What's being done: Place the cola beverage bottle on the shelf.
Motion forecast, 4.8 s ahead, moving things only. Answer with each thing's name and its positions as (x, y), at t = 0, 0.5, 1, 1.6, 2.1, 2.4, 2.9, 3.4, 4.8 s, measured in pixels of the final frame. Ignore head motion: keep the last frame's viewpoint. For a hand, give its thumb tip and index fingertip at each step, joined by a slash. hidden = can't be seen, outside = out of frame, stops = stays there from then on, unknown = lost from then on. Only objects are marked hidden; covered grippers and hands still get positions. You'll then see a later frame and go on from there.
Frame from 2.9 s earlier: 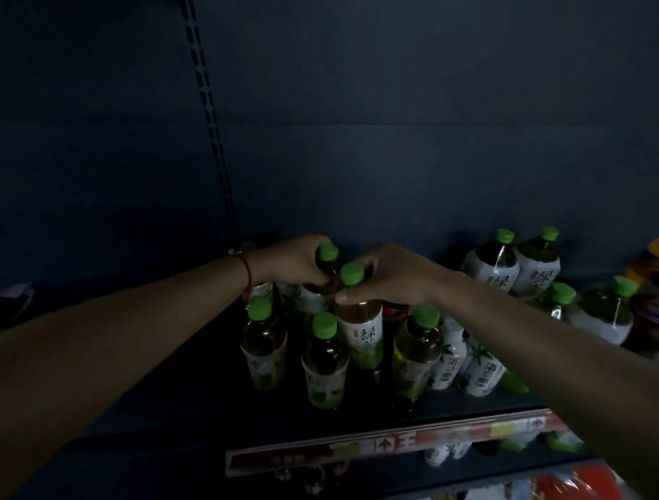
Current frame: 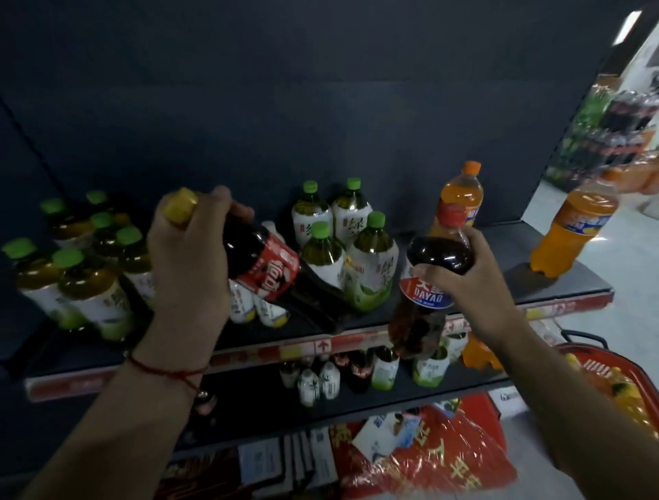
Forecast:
yellow-capped cola bottle: (266, 266) (258, 449) (302, 424) (347, 385) (336, 377) stops
large red-capped Dayao cola bottle: (429, 283) (375, 445) (376, 430) (388, 406) (375, 383) (372, 376) (365, 371) stops
small white coconut drink bottle: hidden (313, 383) (313, 383) (313, 383) (313, 383) (304, 369) (305, 357) (289, 366) (224, 418)
small green tea bottle: hidden (290, 368) (290, 368) (290, 368) (290, 368) (290, 368) (290, 368) (290, 368) (321, 365)
left hand: (226, 182)/(226, 191) (238, 403)/(235, 406) (299, 396)/(293, 399) (355, 366)/(350, 364) (348, 359)/(338, 352) (315, 382)/(304, 363) (316, 390)/(304, 373) (299, 400)/(286, 385) (217, 377)/(219, 373)
right hand: (416, 271)/(436, 230) (355, 445)/(375, 391) (366, 431)/(380, 393) (383, 403)/(393, 379) (366, 380)/(377, 357) (363, 373)/(377, 349) (360, 372)/(379, 350) (284, 371)/(289, 348) (296, 378)/(300, 329)

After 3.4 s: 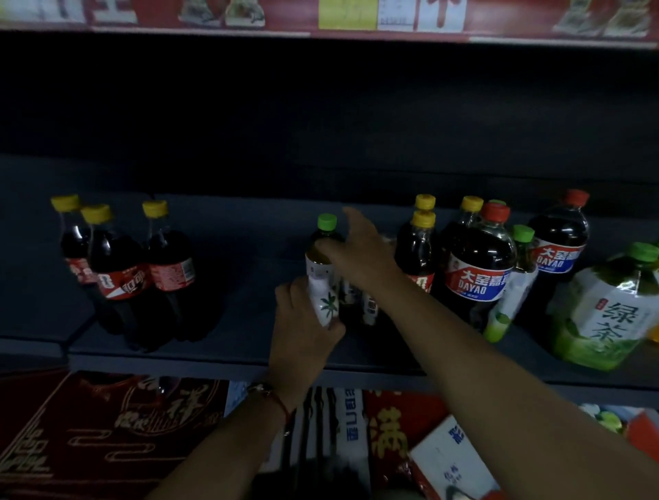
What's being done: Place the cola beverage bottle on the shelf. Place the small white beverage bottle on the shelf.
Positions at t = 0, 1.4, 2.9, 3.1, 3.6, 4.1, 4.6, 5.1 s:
small white coconut drink bottle: (324, 292) outside outside outside outside stops
small green tea bottle: (324, 247) hidden outside stops
small white coconut drink bottle: (371, 304) (371, 304) (371, 304) (371, 304) (371, 304) (371, 304) (371, 304) (371, 271)

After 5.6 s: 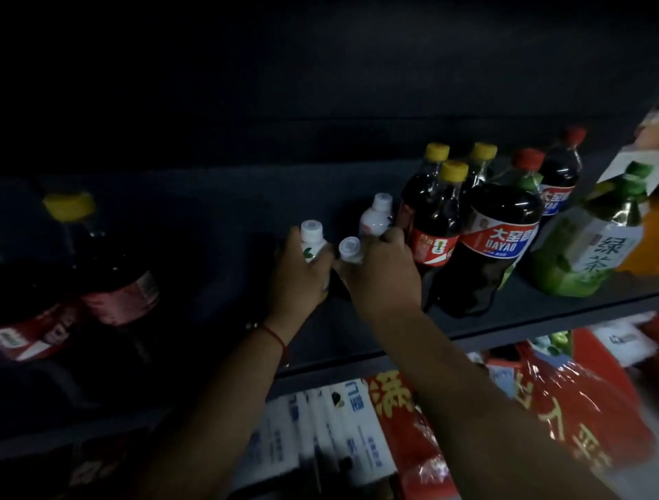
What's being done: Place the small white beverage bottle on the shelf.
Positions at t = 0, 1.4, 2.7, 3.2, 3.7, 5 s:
yellow-capped cola bottle: (435, 232) (435, 232) (435, 232) (435, 232) (435, 232) (305, 247)
large red-capped Dayao cola bottle: (494, 237) (494, 237) (494, 237) (494, 237) (494, 237) (362, 243)
small white coconut drink bottle: (312, 250) hidden outside outside stops
small white coconut drink bottle: (351, 258) hidden outside outside stops

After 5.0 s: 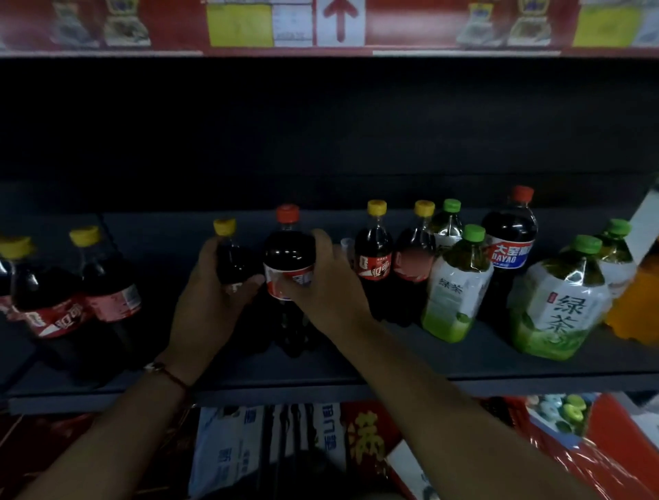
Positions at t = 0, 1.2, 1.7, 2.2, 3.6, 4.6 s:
small white coconut drink bottle: (347, 253) (334, 306) (352, 351) (319, 370) hidden outside
large green tea bottle: (457, 286) (457, 286) (457, 286) (452, 309) hidden outside
left hand: (261, 280)/(232, 233) (289, 292)/(270, 232) (381, 357)/(358, 324) (340, 367)/(325, 338) unknown
right hand: (271, 274)/(307, 231) (345, 289)/(346, 287) (424, 265)/(443, 244) (429, 312)/(475, 273) unknown

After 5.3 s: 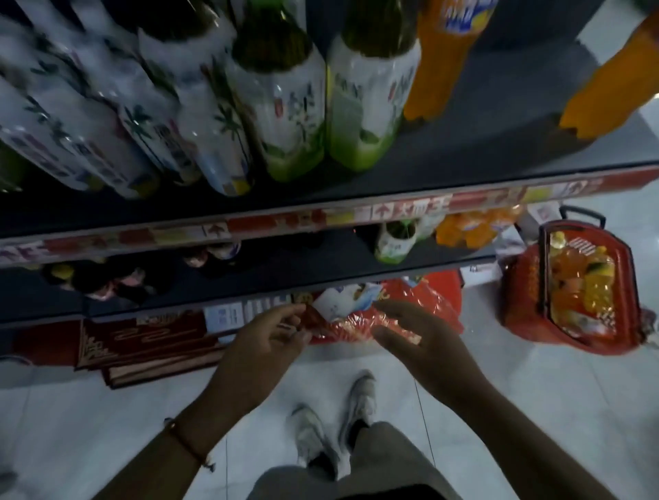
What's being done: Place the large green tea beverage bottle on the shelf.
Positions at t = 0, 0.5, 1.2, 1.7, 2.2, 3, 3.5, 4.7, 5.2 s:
large green tea bottle: (396, 241) (396, 239) (378, 246) (302, 266) (286, 288) (287, 330) (265, 360) (461, 80) (456, 89)
large green tea bottle: (336, 203) (336, 203) (336, 203) (336, 203) (332, 220) (351, 268) (402, 380) (543, 72) (536, 82)
left hand: (308, 333)/(309, 308) (319, 221)/(289, 201) (334, 237)/(311, 207) (318, 278)/(289, 258) (297, 294)/(266, 279) (301, 337)/(268, 307) (292, 402)/(238, 311) (479, 117)/(461, 16) (427, 322)/(421, 301)
right hand: (378, 331)/(374, 301) (387, 242)/(407, 220) (378, 235)/(380, 234) (322, 196)/(338, 174) (325, 197)/(335, 182) (345, 264)/(346, 255) (443, 366)/(419, 331) outside (503, 324)/(490, 304)

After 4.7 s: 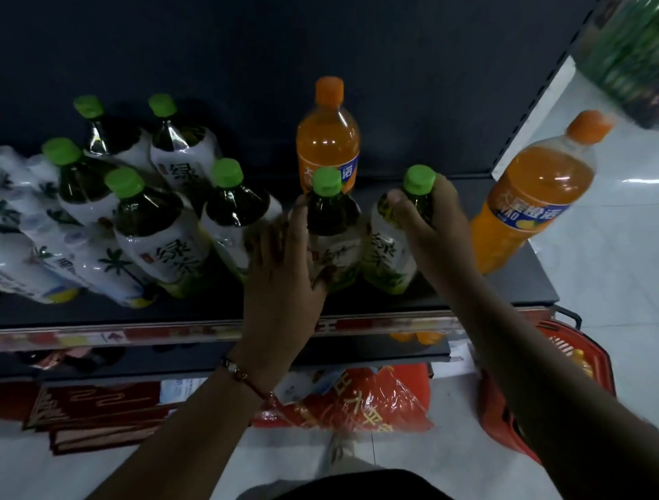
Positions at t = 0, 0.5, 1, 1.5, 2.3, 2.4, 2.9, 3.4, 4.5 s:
large green tea bottle: (364, 319) (364, 319) (371, 311) (373, 314) (332, 334) (331, 336) (315, 426) (308, 398) (514, 223)
orange soda bottle: (533, 196) (533, 196) (533, 196) (533, 196) (533, 196) (533, 196) (533, 196) (533, 196) (592, 204)
left hand: (333, 269)/(298, 203) (305, 448)/(307, 423) (377, 331)/(355, 309) (388, 323)/(372, 300) (344, 338)/(325, 320) (338, 334)/(325, 321) (312, 399)/(306, 397) (340, 431)/(303, 336) (564, 226)/(493, 182)
right hand: (394, 193)/(402, 193) (377, 462)/(374, 434) (403, 338)/(414, 318) (403, 317)/(429, 297) (407, 311)/(432, 295) (408, 311)/(434, 293) (400, 359)/(411, 332) (481, 342)/(477, 325) outside

